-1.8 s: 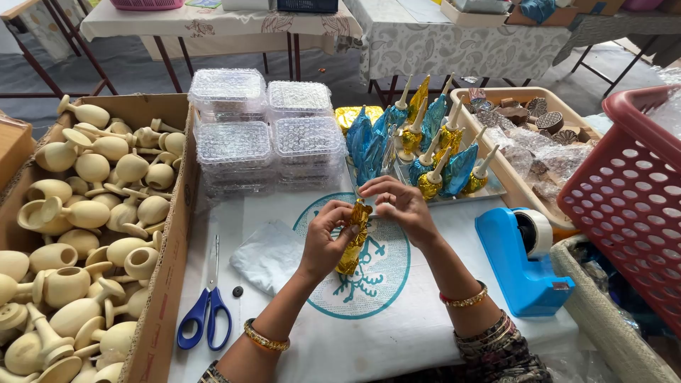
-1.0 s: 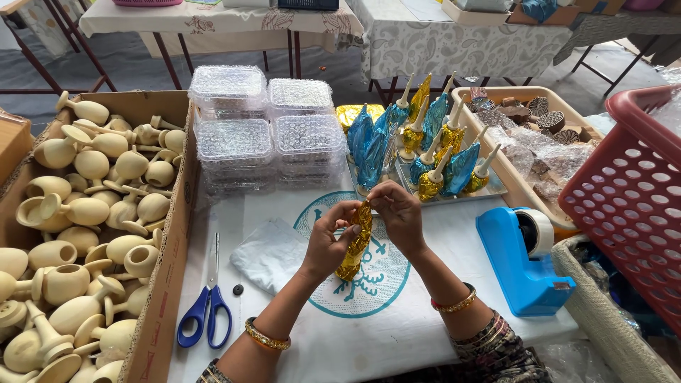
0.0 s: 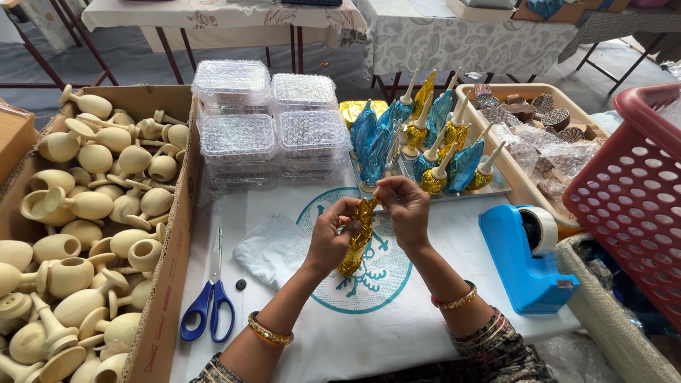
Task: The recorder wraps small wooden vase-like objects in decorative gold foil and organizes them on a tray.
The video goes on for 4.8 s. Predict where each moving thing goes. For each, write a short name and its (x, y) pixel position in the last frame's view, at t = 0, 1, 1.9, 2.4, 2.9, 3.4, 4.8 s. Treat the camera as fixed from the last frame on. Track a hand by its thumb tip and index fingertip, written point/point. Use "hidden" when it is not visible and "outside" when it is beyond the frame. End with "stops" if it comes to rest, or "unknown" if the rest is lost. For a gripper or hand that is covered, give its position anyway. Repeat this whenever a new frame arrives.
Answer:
right hand: (381, 188)/(379, 184) (390, 281)/(387, 276) (370, 203)/(365, 200) (377, 204)/(373, 198) (369, 201)/(369, 199) (369, 214)/(369, 195) (366, 220)/(371, 211)

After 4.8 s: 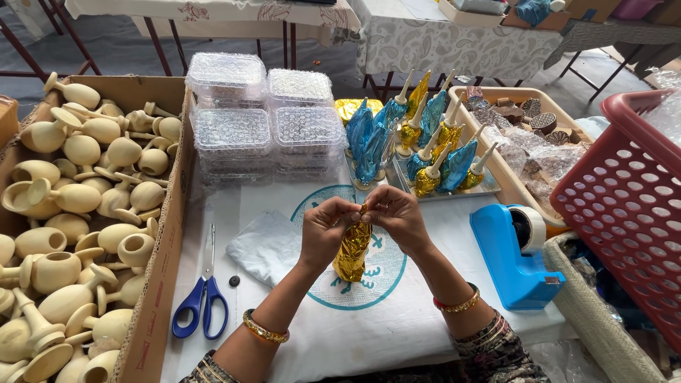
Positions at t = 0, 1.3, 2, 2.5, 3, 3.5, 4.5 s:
right hand: (364, 218)/(369, 209) (548, 285)/(560, 275) (556, 273)/(556, 272) (558, 275)/(557, 274) (554, 292)/(549, 292) (547, 279)/(545, 277) (444, 246)/(447, 244)

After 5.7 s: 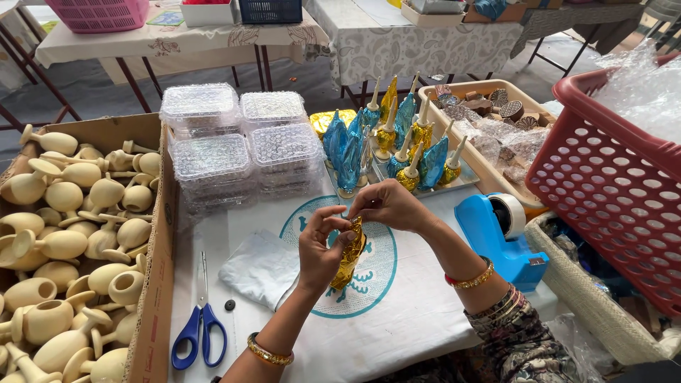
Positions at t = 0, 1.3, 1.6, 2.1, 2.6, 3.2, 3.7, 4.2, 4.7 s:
gold foil-wrapped wooden vase: (349, 254) (349, 256) (349, 256) (349, 255) (349, 256) (346, 254) (341, 244) (342, 243) (341, 232)
left hand: (355, 233)/(346, 212) (354, 231)/(354, 227) (352, 232)/(352, 227) (353, 231)/(354, 226) (354, 231)/(351, 228) (352, 230)/(347, 218) (342, 228)/(340, 204) (343, 261)/(349, 224) (351, 246)/(345, 220)
right hand: (355, 219)/(352, 216) (367, 230)/(359, 220) (370, 216)/(361, 214) (362, 224)/(361, 218) (354, 227)/(355, 224) (354, 267)/(338, 216) (343, 263)/(339, 220) (346, 264)/(341, 221) (344, 247)/(353, 220)

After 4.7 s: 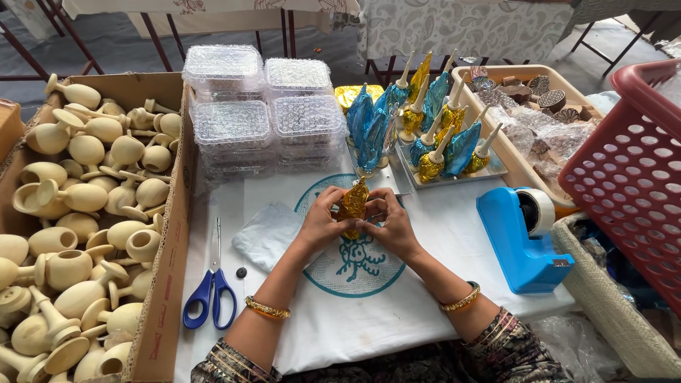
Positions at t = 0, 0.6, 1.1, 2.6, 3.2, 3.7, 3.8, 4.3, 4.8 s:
left hand: (362, 223)/(358, 196) (360, 232)/(354, 195) (364, 234)/(356, 191) (341, 217)/(347, 214) (345, 216)/(343, 212) (343, 218)/(349, 214) (342, 218)/(349, 214) (345, 214)/(347, 214) (344, 216)/(343, 218)
right hand: (355, 224)/(367, 197) (356, 225)/(365, 185) (360, 225)/(356, 200) (370, 220)/(362, 210) (368, 215)/(358, 205) (365, 215)/(357, 207) (365, 212)/(358, 206) (365, 213)/(358, 204) (362, 217)/(359, 209)

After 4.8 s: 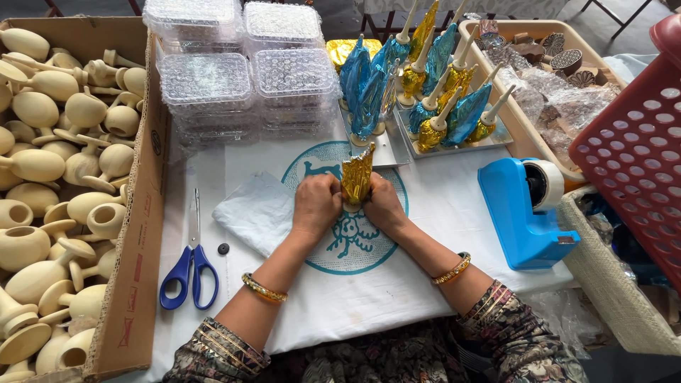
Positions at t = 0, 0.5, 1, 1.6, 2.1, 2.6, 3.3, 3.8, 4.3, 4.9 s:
left hand: (338, 193)/(337, 195) (356, 207)/(346, 200) (351, 201)/(341, 195) (341, 198)/(343, 194) (340, 196)/(345, 192) (343, 192)/(338, 184) (337, 192)/(337, 192) (338, 194)/(339, 194) (341, 192)/(342, 193) (343, 202)/(343, 196)

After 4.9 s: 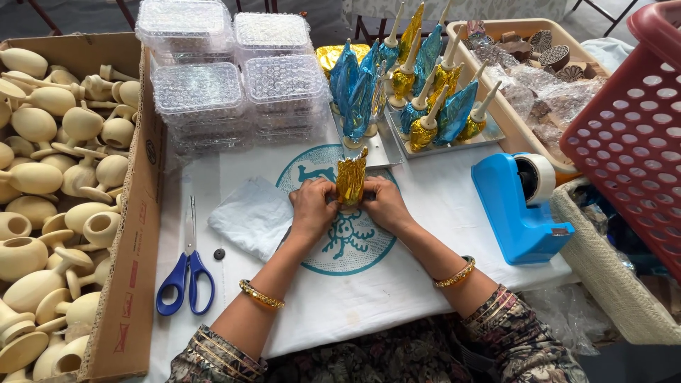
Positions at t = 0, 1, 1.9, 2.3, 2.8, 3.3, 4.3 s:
right hand: (352, 204)/(348, 194) (353, 206)/(347, 198) (363, 218)/(355, 198) (397, 218)/(394, 204) (550, 218)/(560, 191) (568, 218)/(590, 194) (556, 239)/(576, 231)

